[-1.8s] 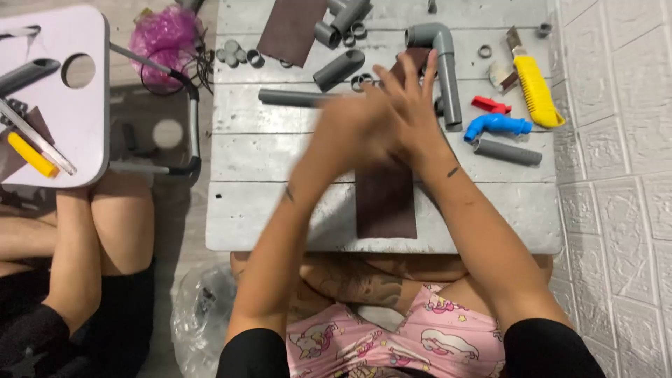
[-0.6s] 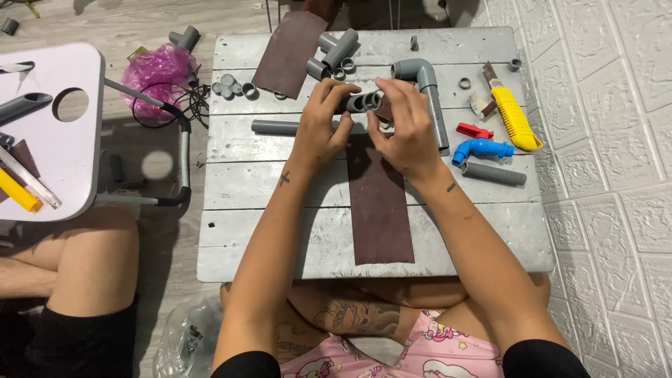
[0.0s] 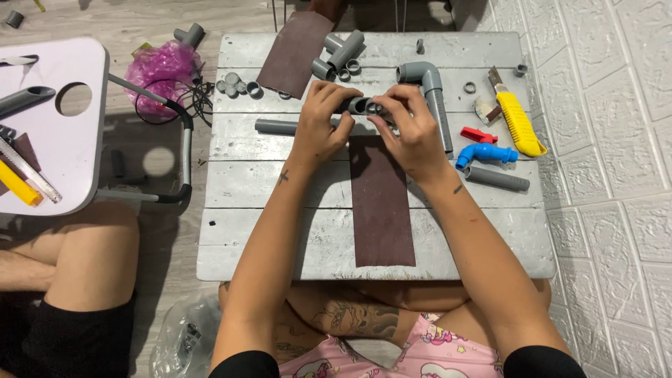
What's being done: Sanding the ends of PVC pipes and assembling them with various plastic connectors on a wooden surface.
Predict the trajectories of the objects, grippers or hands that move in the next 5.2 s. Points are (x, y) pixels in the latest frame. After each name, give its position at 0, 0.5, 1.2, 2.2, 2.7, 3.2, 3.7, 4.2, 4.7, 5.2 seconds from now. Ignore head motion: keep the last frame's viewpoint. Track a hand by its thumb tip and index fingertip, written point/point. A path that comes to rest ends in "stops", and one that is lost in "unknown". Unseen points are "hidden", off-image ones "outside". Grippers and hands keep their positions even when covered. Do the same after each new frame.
short gray pipe with slanted cut end: (352, 105) (342, 109) (353, 105) (336, 100) (338, 105) (346, 108) stops
long narrow gray pipe: (290, 128) (290, 128) (290, 128) (290, 128) (323, 129) (338, 110) (342, 92) (345, 91) (323, 110) (350, 127)
wide gray straight pipe: (440, 119) (440, 119) (440, 119) (440, 119) (440, 119) (440, 119) (440, 119) (440, 119) (437, 106) (434, 95)
bunch of thin gray pipe rings: (375, 107) (360, 110) (372, 111) (374, 108) (367, 115) (372, 116) (374, 124) (400, 122) hidden hidden
left hand: (347, 112)/(362, 95) (352, 115)/(361, 99) (370, 117)/(363, 93) (343, 110)/(339, 88) (330, 127)/(330, 118) (324, 85)/(326, 72) (298, 74)/(300, 66) (303, 78)/(307, 72) (322, 77)/(325, 69) (353, 130)/(349, 113)
right hand: (371, 110)/(376, 97) (369, 112)/(361, 103) (363, 126)/(371, 89) (376, 113)/(375, 92) (371, 119)/(365, 111) (367, 124)/(371, 126) (368, 122)/(366, 108) (374, 115)/(384, 101) (443, 92)/(423, 85) (429, 99)/(451, 100)

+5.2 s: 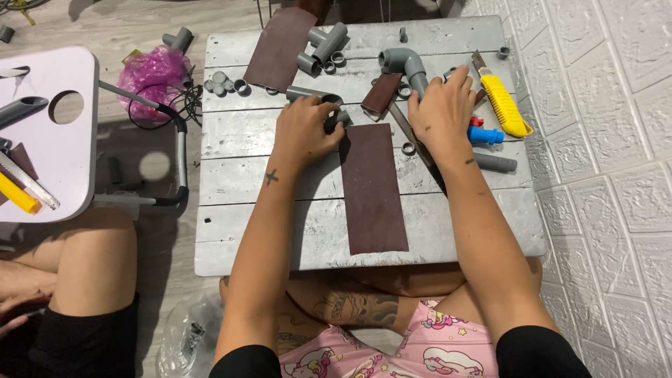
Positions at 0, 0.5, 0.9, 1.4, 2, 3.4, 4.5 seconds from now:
long narrow gray pipe: (336, 121) (315, 204) stops
gray elbow connector: (404, 61) (328, 83) (316, 83) (324, 89) (336, 100) (296, 84) (292, 101)
wide gray straight pipe: (420, 86) (360, 113) (346, 130) (318, 167) (312, 173) (304, 164) (334, 148)
short gray pipe sleeve: hidden (319, 86) (325, 79) (346, 89) (363, 104) (387, 86) (447, 79)
left hand: (341, 124)/(337, 108) (343, 104)/(319, 50) (332, 86)/(319, 65) (331, 102)/(335, 69) (350, 95)/(353, 88) (293, 68)/(311, 74) (305, 82)/(318, 82)
right hand: (415, 90)/(437, 90) (355, 116)/(367, 111) (373, 102)/(363, 101) (355, 109)/(356, 86) (360, 109)/(336, 105) (387, 85)/(375, 68) (321, 157)/(336, 168)

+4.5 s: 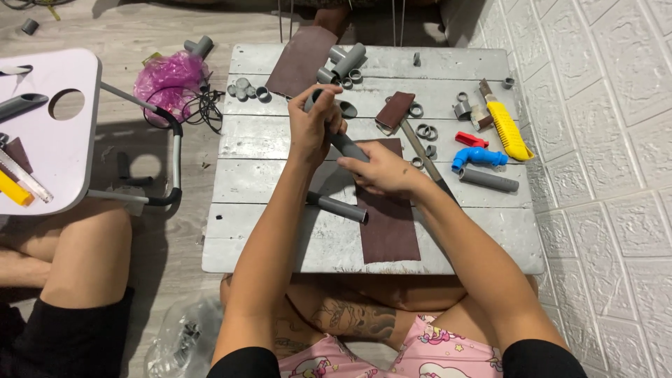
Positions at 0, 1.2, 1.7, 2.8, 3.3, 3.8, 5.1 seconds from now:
gray elbow connector: (318, 105) (319, 113) (313, 99) (330, 136) (328, 145) stops
wide gray straight pipe: (352, 152) (346, 153) (358, 137) (376, 136) (366, 132) (381, 148) (418, 226)
left hand: (332, 89)/(342, 90) (297, 81)/(332, 110) (300, 81)/(319, 71) (338, 124)/(333, 126) (328, 88)/(321, 118) unknown
right hand: (339, 160)/(352, 172) (339, 153)/(358, 162) (360, 149)/(364, 135) (386, 124)/(368, 119) (359, 142)/(376, 116) (530, 109)/(431, 80) (402, 233)/(405, 220)

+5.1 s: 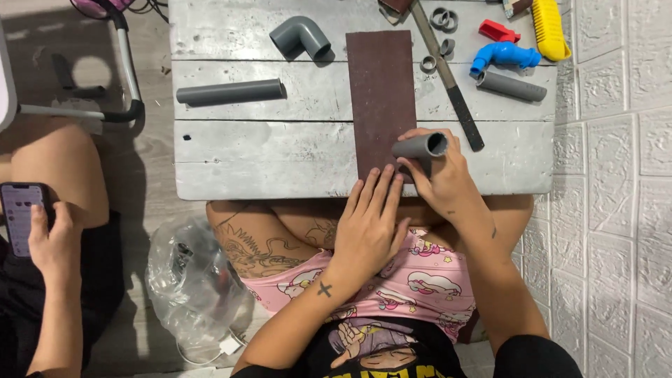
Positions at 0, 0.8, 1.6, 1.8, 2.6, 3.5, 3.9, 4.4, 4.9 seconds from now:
wide gray straight pipe: (419, 147) (413, 128) (384, 137) (393, 98) (382, 18) (448, 197) (466, 213) (459, 211) (418, 154)
left hand: (404, 215)/(401, 177) (386, 195)/(396, 178) (395, 202)/(395, 183) (394, 202)/(397, 179) (385, 203)/(397, 179) (405, 219)/(402, 186) (413, 229)/(406, 219) (399, 213)/(399, 206) (394, 206)/(393, 188)
right hand: (400, 156)/(405, 140) (389, 143)/(397, 127) (371, 152)/(380, 137) (373, 124)/(390, 110) (368, 61)/(383, 32) (475, 235)/(432, 183) (455, 223)/(450, 204) (420, 208)/(441, 196) (396, 164)/(408, 145)

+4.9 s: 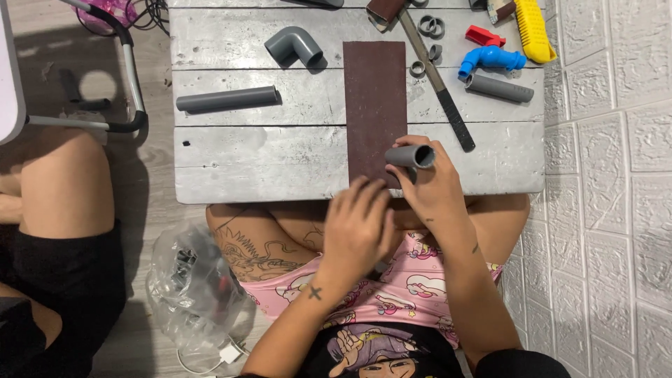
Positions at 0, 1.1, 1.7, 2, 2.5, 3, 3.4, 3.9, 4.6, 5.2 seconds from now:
wide gray straight pipe: (410, 156) (378, 15) (397, 142) (389, 85) (389, 110) (376, 131) (373, 81) (373, 82) (364, 41) (375, 132)
right hand: (389, 166)/(399, 148) (364, 50)/(373, 27) (375, 156)/(384, 143) (364, 109)/(376, 93) (358, 135)/(368, 115) (352, 152)/(363, 132) (345, 110)/(361, 91) (352, 108)/(358, 95) (337, 81)/(363, 53) (353, 156)/(356, 135)

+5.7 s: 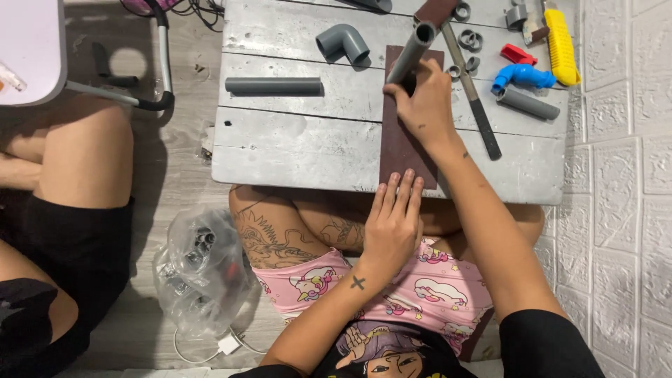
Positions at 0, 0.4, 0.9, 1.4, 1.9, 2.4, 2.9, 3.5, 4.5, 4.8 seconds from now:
wide gray straight pipe: (411, 54) (421, 19) (439, 172) (409, 175) outside (411, 11) (417, 23) (414, 23) (396, 22) (411, 10)
small folded brown sandpaper: (437, 11) (437, 11) (437, 11) (437, 11) (436, 5) outside outside outside outside outside
left hand: (414, 212)/(420, 179) (413, 213)/(421, 181) (399, 212)/(390, 154) (403, 186)/(413, 150) outside/(419, 7) (419, 5)/(411, 25) (429, 19)/(419, 33) (430, 22)/(424, 30) (421, 20)/(415, 27) (425, 7)/(422, 10)
right hand: (384, 85)/(390, 74) (386, 54)/(397, 31) (442, 183)/(417, 160) (442, 209)/(415, 159) (416, 34)/(432, 5) outside (448, 14)/outside (448, 19)/outside (445, 25)/outside (463, 6)/outside

